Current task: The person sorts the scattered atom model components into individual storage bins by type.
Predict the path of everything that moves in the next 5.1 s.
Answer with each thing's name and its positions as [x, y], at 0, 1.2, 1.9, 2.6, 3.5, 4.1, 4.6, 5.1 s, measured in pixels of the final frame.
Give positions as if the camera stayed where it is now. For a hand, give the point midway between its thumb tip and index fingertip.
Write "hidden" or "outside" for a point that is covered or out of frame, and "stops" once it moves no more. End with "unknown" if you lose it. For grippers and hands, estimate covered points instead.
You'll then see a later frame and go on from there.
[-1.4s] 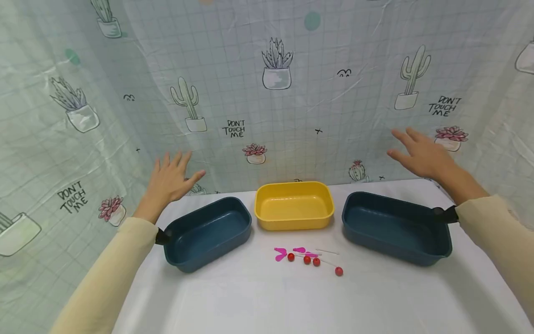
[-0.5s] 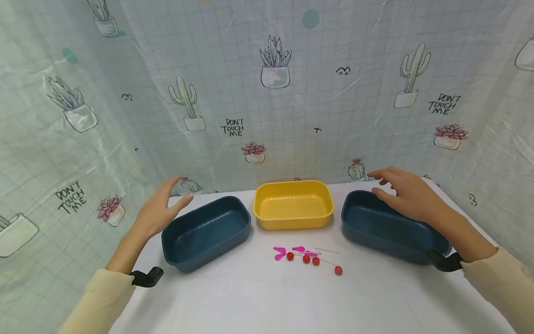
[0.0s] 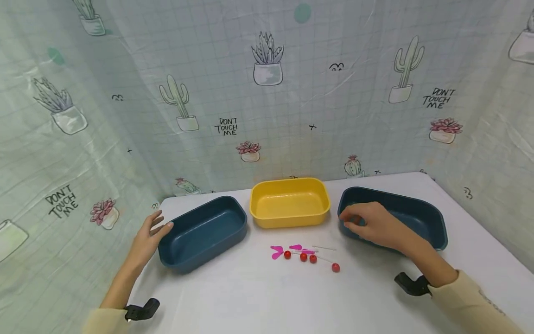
white cotton swab: [324, 248] [322, 248] [322, 247] [323, 237] [261, 220] [233, 216] [222, 217] [211, 219]
left hand: [163, 215] [170, 225] [170, 224] [170, 220] [168, 219] [169, 221] stops
right hand: [342, 224] [324, 252] [323, 253] [318, 241] [260, 222] [238, 218] [225, 218] [213, 219]

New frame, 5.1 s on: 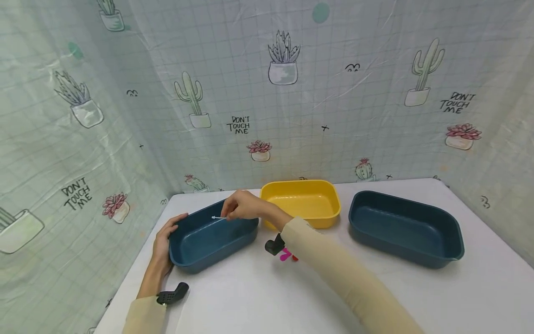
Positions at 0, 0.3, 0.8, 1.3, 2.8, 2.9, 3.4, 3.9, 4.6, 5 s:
right hand: [222, 218] [216, 218] [214, 221] [217, 225] [215, 221] [216, 221] [227, 216] [264, 216] [311, 241] [311, 250]

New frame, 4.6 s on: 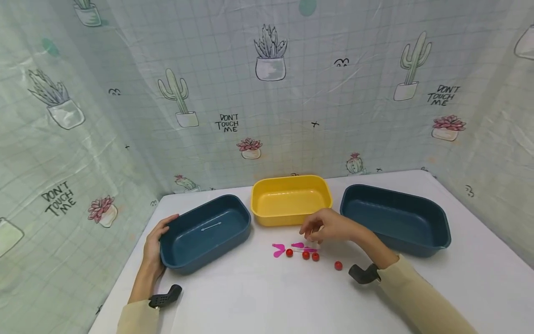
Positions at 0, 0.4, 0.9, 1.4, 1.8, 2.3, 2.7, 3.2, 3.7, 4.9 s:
white cotton swab: [310, 248] [310, 248] [308, 247] [307, 245] [307, 244] [306, 240] [305, 238] [303, 236] [280, 228] [222, 214]
right hand: [302, 238] [302, 247] [302, 248] [301, 246] [302, 245] [302, 243] [301, 242] [299, 238] [277, 231] [221, 215]

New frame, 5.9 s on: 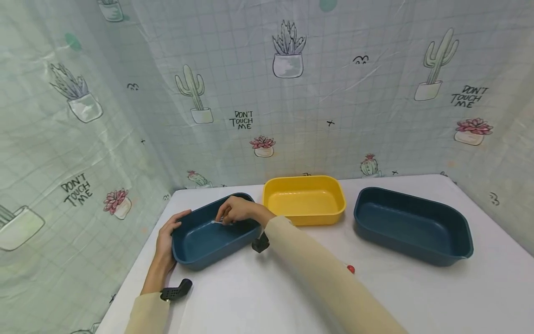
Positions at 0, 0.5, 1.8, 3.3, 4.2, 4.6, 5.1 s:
right hand: [218, 223] [219, 225] [217, 221] [254, 228] [304, 240] [321, 248] [329, 254]

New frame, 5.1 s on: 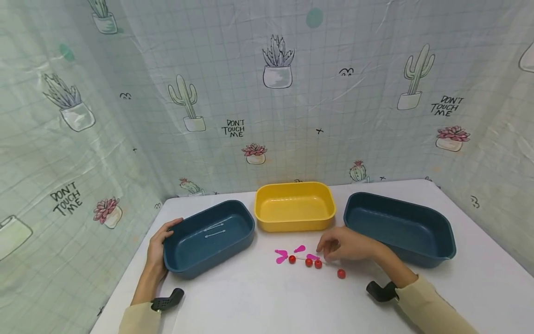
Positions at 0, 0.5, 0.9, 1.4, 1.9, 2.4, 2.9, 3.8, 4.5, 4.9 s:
white cotton swab: [330, 265] [330, 265] [329, 265] [328, 261] [328, 261] [328, 261] [326, 259] [324, 255] [322, 255] [317, 252]

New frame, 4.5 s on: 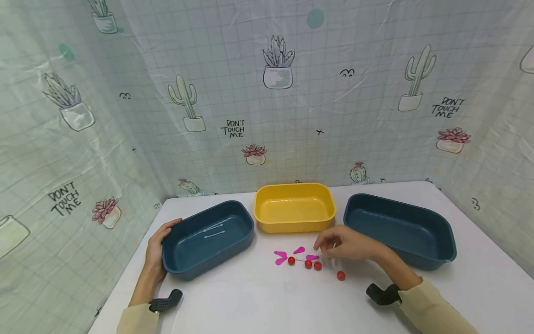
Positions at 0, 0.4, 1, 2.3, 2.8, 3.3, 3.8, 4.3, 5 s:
white cotton swab: [322, 256] [317, 254] [294, 243] [238, 223] [227, 221] [218, 224] [211, 233] [211, 240] [211, 242]
right hand: [319, 253] [313, 252] [288, 244] [239, 224] [227, 222] [218, 225] [211, 233] [212, 239] [211, 242]

